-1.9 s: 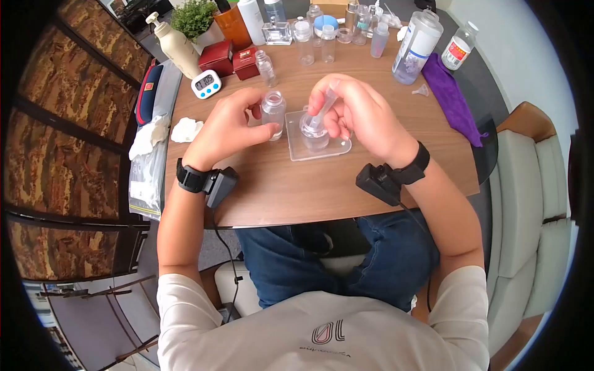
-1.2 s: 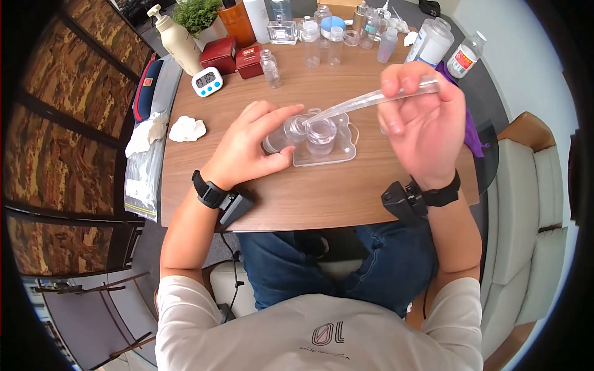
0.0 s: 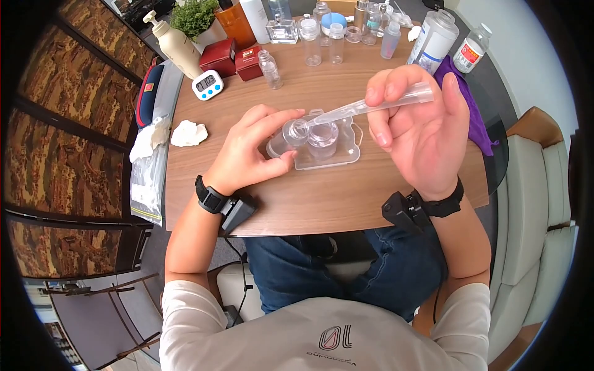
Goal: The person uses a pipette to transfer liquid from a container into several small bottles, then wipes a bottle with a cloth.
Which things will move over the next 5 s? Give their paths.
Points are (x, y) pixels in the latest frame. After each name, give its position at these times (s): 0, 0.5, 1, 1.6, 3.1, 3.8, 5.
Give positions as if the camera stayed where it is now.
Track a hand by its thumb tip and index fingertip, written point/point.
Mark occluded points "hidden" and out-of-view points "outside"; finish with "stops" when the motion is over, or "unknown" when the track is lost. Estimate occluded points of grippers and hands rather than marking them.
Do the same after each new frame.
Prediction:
clear plastic pipette: hidden (370, 105) (371, 106) (371, 108) (336, 116) (349, 114) (372, 103)

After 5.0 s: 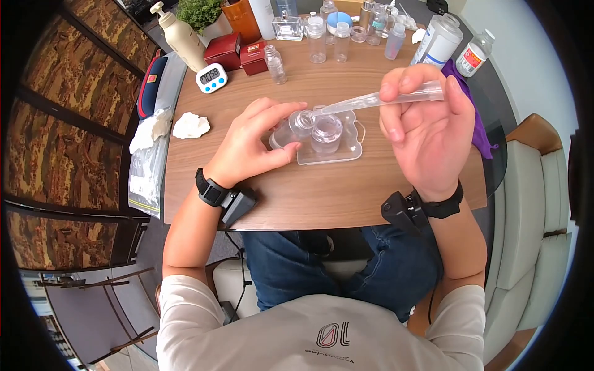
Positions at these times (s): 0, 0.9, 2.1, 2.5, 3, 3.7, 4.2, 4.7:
clear plastic pipette: (379, 99) (378, 99) (369, 111) (340, 119) (340, 119) (338, 116) (385, 99) (378, 99)
left hand: (292, 146)/(302, 107) (292, 146)/(302, 108) (283, 137)/(287, 101) (285, 139)/(291, 104) (286, 140)/(293, 104) (286, 142)/(294, 106) (289, 145)/(298, 108) (291, 145)/(302, 106)
right hand: (456, 77)/(409, 88) (450, 82)/(410, 86) (417, 83)/(373, 82) (368, 86)/(336, 91) (359, 93)/(329, 97) (356, 97)/(329, 111) (446, 74)/(409, 82) (453, 79)/(411, 85)

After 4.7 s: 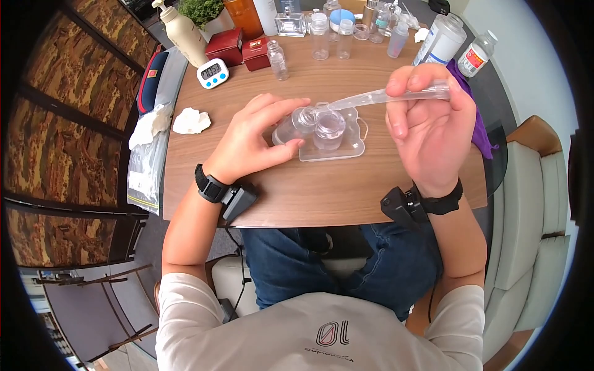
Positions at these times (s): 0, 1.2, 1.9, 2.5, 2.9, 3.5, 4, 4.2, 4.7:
clear plastic pipette: (383, 96) hidden (380, 96) (378, 103) (345, 115) (340, 117) (341, 116) (343, 116) (384, 97)
left hand: (294, 141)/(306, 102) (298, 142)/(293, 109) (296, 142)/(292, 110) (293, 139)/(288, 106) (283, 135)/(281, 102) (281, 135)/(281, 102) (292, 136)/(293, 102) (291, 137)/(293, 102) (286, 138)/(296, 104)

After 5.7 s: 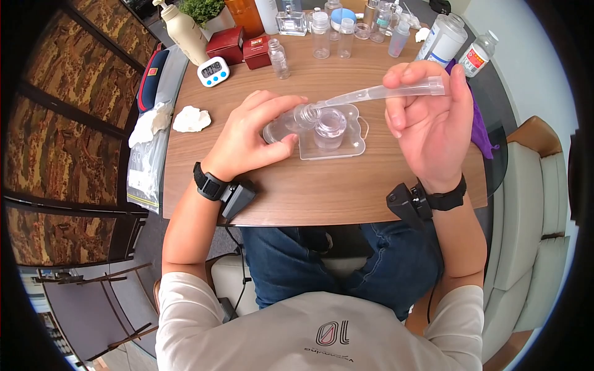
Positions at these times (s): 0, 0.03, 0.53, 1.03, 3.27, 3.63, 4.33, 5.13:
clear plastic pipette: (381, 93) (381, 93) (380, 92) (380, 93) (346, 110) (348, 109) (396, 96) (382, 97)
right hand: (462, 68)/(411, 78) (462, 68)/(411, 78) (463, 68)/(408, 77) (458, 69)/(410, 76) (371, 82)/(336, 98) (370, 81)/(341, 104) (475, 83)/(433, 90) (469, 75)/(407, 85)

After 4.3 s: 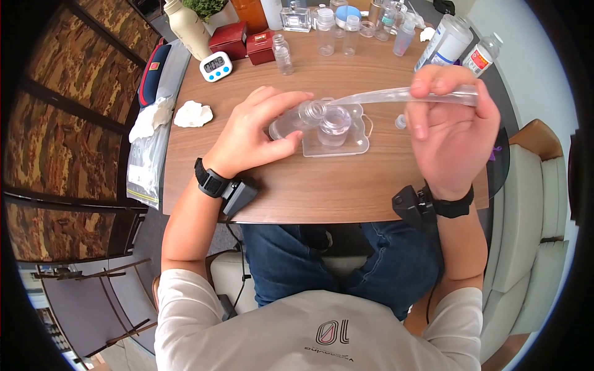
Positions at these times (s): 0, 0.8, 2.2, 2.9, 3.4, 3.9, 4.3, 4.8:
clear plastic pipette: (403, 95) (389, 95) (389, 95) (392, 105) (347, 113) (347, 110) (366, 106) (400, 94)
right hand: (482, 84)/(441, 89) (477, 76)/(414, 83) (470, 75)/(416, 83) (463, 79)/(408, 86) (399, 71)/(354, 76) (370, 85)/(338, 98) (395, 74)/(363, 98) (476, 78)/(439, 88)

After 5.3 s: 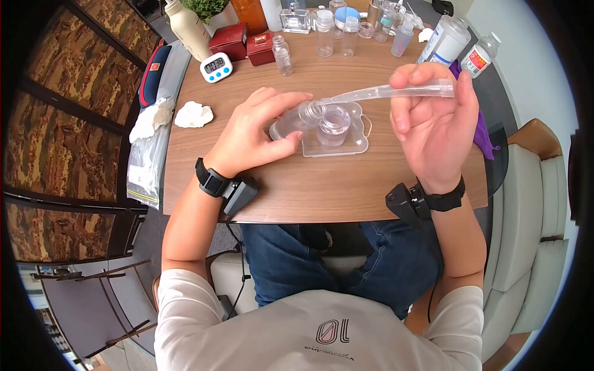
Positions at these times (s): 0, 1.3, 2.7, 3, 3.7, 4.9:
clear plastic pipette: (386, 91) (385, 91) (349, 108) (352, 107) (392, 96) (389, 93)
right hand: (467, 73)/(420, 78) (460, 74)/(416, 75) (371, 82)/(342, 98) (373, 79)/(342, 99) (442, 68)/(403, 86) (468, 73)/(418, 84)

